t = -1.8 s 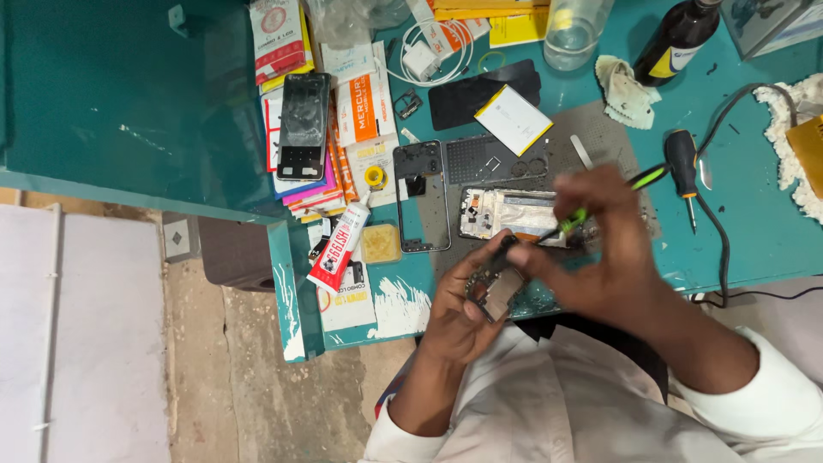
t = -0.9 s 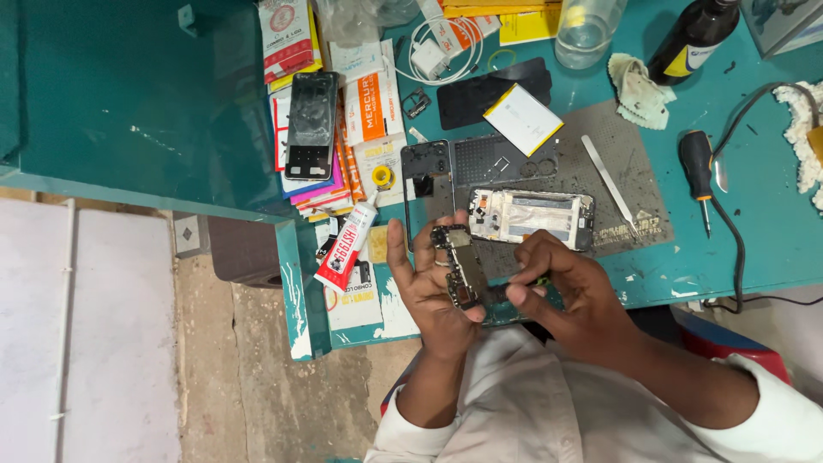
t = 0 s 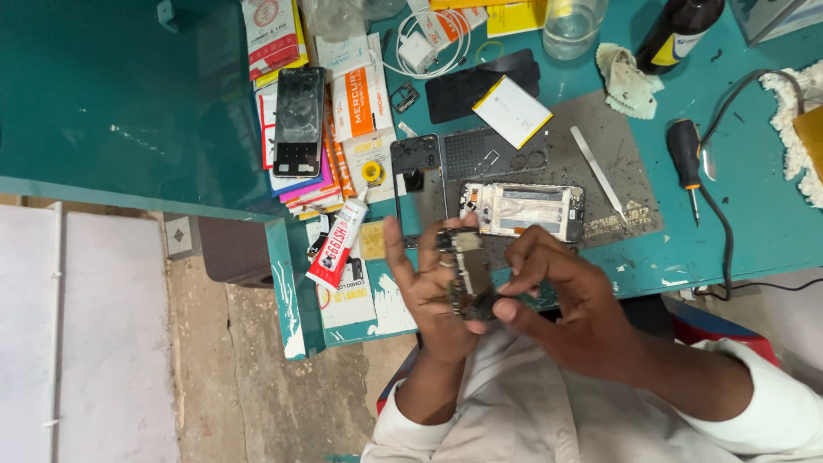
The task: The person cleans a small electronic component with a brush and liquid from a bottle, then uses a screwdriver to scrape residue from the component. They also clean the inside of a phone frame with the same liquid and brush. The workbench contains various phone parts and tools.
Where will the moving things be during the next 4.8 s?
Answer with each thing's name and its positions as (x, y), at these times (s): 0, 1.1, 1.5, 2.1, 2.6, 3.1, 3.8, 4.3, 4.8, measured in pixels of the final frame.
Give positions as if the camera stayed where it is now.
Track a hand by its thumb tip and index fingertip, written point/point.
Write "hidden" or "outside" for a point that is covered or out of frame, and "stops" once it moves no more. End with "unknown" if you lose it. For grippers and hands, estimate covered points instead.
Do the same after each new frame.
phone circuit board: (468, 273) (474, 271) (496, 283) (490, 279) (492, 270) (469, 263) (469, 270) (474, 281) (483, 278)
green and black toothbrush: (530, 280) (595, 217) (579, 234) (592, 220) (585, 232) (544, 267) (559, 251) (555, 260) (597, 245)
left hand: (483, 326)/(388, 220) (447, 314)/(465, 217) (475, 324)/(500, 247) (463, 315)/(488, 242) (467, 306)/(490, 233) (456, 311)/(452, 225) (439, 315)/(463, 230) (437, 323)/(472, 240) (448, 318)/(481, 241)
right hand: (506, 316)/(520, 302) (531, 249)/(552, 232) (506, 293)/(524, 275) (520, 270)/(538, 245) (508, 291)/(530, 273) (497, 305)/(512, 285) (515, 299)/(530, 280) (502, 305)/(517, 286) (528, 294)/(547, 270)

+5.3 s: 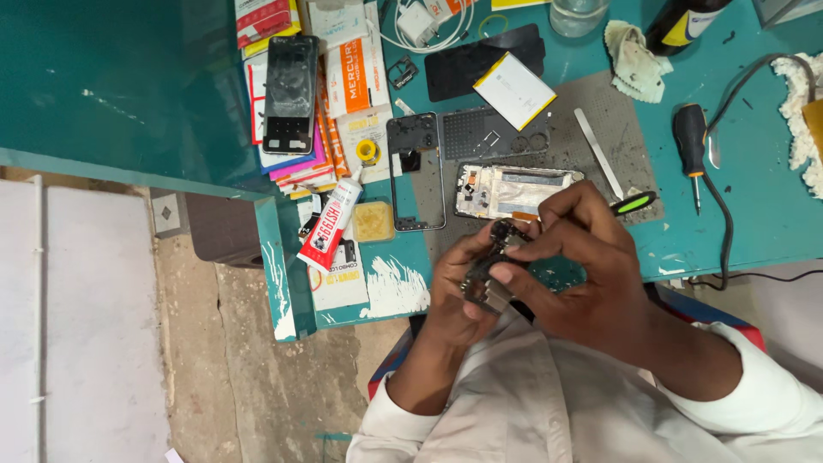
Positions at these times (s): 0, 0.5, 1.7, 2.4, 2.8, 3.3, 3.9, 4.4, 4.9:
phone circuit board: (491, 268) (488, 268) (467, 260) (458, 247) (504, 240) (577, 215) (569, 183) (462, 256) (461, 259)
green and black toothbrush: (576, 228) (597, 220) (560, 248) (656, 152) (648, 165) stops
left hand: (467, 309)/(495, 227) (462, 314)/(486, 233) (429, 300)/(473, 216) (399, 273)/(462, 214) (433, 253)/(508, 205) (534, 285)/(481, 159) (530, 242)/(473, 138) (456, 324)/(386, 241) (451, 323)/(390, 243)
right hand: (499, 275)/(522, 254) (513, 265)/(537, 243) (499, 283)/(520, 263) (592, 146)/(605, 138) (544, 296)/(555, 171) (602, 252)/(652, 142) (594, 240)/(659, 97) (507, 295)/(480, 173) (510, 296)/(479, 186)

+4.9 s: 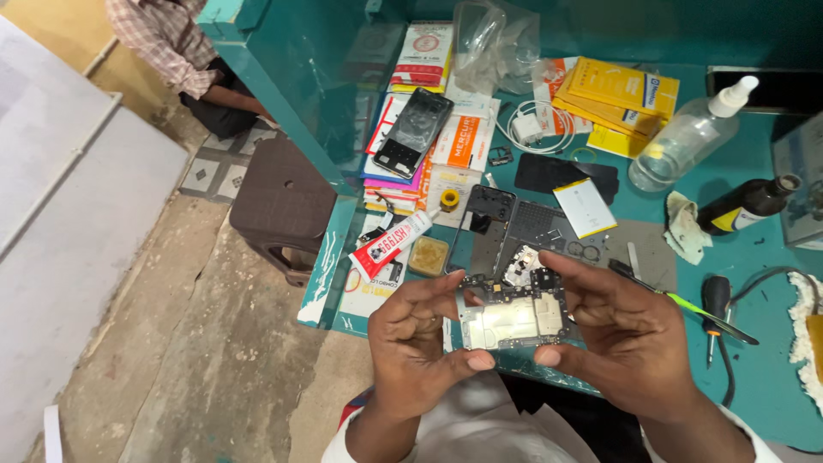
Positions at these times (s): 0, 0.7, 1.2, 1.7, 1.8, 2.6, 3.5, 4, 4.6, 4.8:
phone circuit board: (512, 310) (523, 315) (526, 311) (562, 309) (567, 302) (548, 287) (545, 290) (530, 264) (591, 263) (579, 263)
left hand: (487, 359)/(456, 273) (496, 361)/(467, 283) (501, 317)/(483, 302) (519, 274)/(530, 254) (530, 269)/(544, 234) (472, 247)/(603, 260) (469, 251)/(601, 264) (464, 250)/(564, 225) (553, 302)/(541, 239) (551, 301)/(537, 237)
right hand: (540, 357)/(548, 259) (551, 362)/(564, 267) (563, 322)/(562, 300) (579, 342)/(558, 374) (588, 345)/(549, 352) (587, 326)/(541, 333) (581, 328)/(537, 334) (547, 317)/(603, 292) (596, 285)/(639, 240) (602, 283)/(628, 238)

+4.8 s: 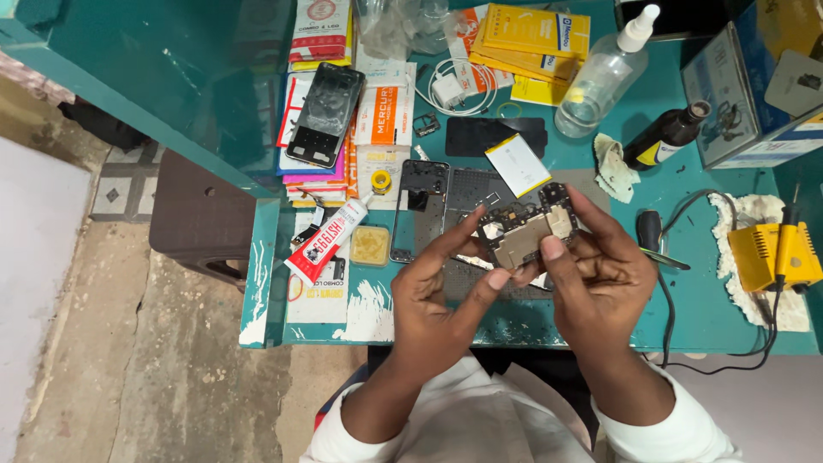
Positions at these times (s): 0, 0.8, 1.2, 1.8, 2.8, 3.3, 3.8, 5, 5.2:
phone circuit board: (527, 228) (426, 294) (446, 297) (470, 291) (471, 291) (471, 289) (457, 298) (432, 295) (431, 293)
left hand: (504, 273)/(480, 208) (407, 302)/(403, 277) (430, 303)/(426, 279) (451, 298)/(448, 274) (453, 297)/(450, 272) (453, 296)/(450, 272) (439, 304)/(434, 279) (412, 298)/(406, 274) (410, 298)/(404, 274)
right hand: (554, 244)/(572, 192) (726, 395)/(713, 392) (735, 347)/(743, 356) (803, 308)/(777, 273) (771, 305)/(790, 309) (773, 303)/(784, 311) unknown

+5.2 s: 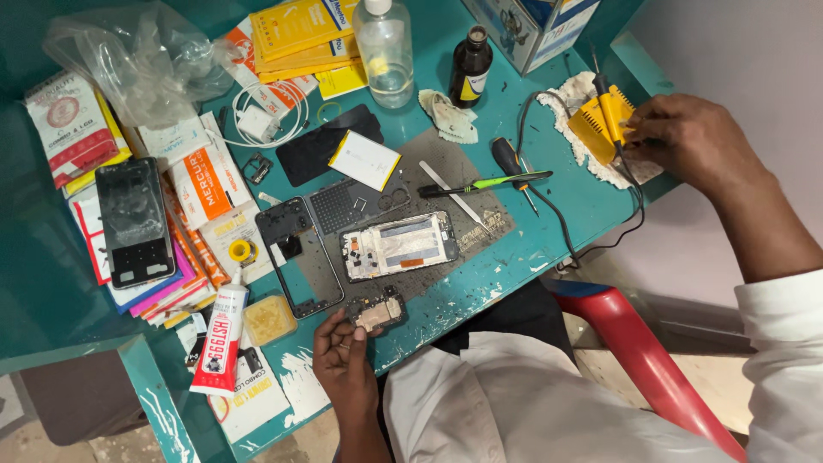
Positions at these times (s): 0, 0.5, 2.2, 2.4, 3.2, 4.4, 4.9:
phone circuit board: (377, 313) (372, 313) (319, 338) (327, 335) (355, 320) (353, 328) (352, 330)
phone frame with silver interior: (399, 246) (399, 246) (399, 246) (399, 246) (412, 240) (424, 217) (422, 257)
left hand: (360, 330)/(343, 311) (356, 330)/(340, 310) (325, 370)/(287, 352) (332, 367)/(295, 348) (364, 342)/(330, 326) (361, 355)/(327, 340) (360, 359)/(325, 343)
right hand: (640, 151)/(634, 131) (622, 133)/(631, 115) (598, 175)/(611, 153) (566, 196)/(573, 168) (453, 254)/(438, 210) (466, 239)/(461, 199) (465, 272)/(456, 235)

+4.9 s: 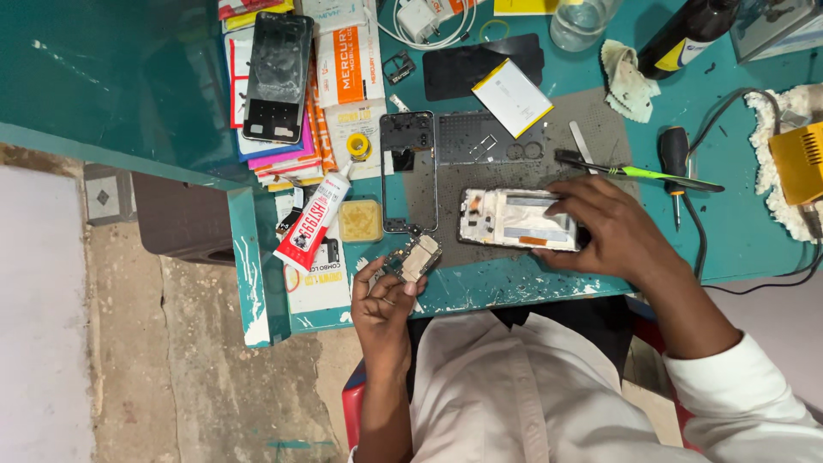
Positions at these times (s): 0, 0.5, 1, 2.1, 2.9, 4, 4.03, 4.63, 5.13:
phone circuit board: (414, 257) (436, 244) (419, 230) hidden (426, 218) stops
brown bottle with yellow label: (685, 36) (685, 36) (685, 36) (685, 36) (641, 92) (615, 150) (615, 150) (644, 103) (677, 51)
small brownish cotton wad: hidden hidden hidden hidden (501, 234) (505, 236) (505, 237) (487, 239) (461, 253)
left hand: (412, 286)/(385, 257) (435, 277)/(404, 245) (429, 259)/(398, 237) (463, 202)/(459, 197) (487, 236)/(485, 231) (492, 237)/(487, 234) (492, 237)/(487, 234) (475, 241)/(472, 239) (450, 256)/(448, 256)
right hand: (547, 251)/(556, 211) (553, 231)/(563, 195) (579, 229)/(591, 212) (608, 189)/(632, 171) (621, 122)/(666, 79) (581, 187)/(563, 183) (580, 186)/(563, 183) (635, 130)/(633, 109) (660, 48)/(706, 23)

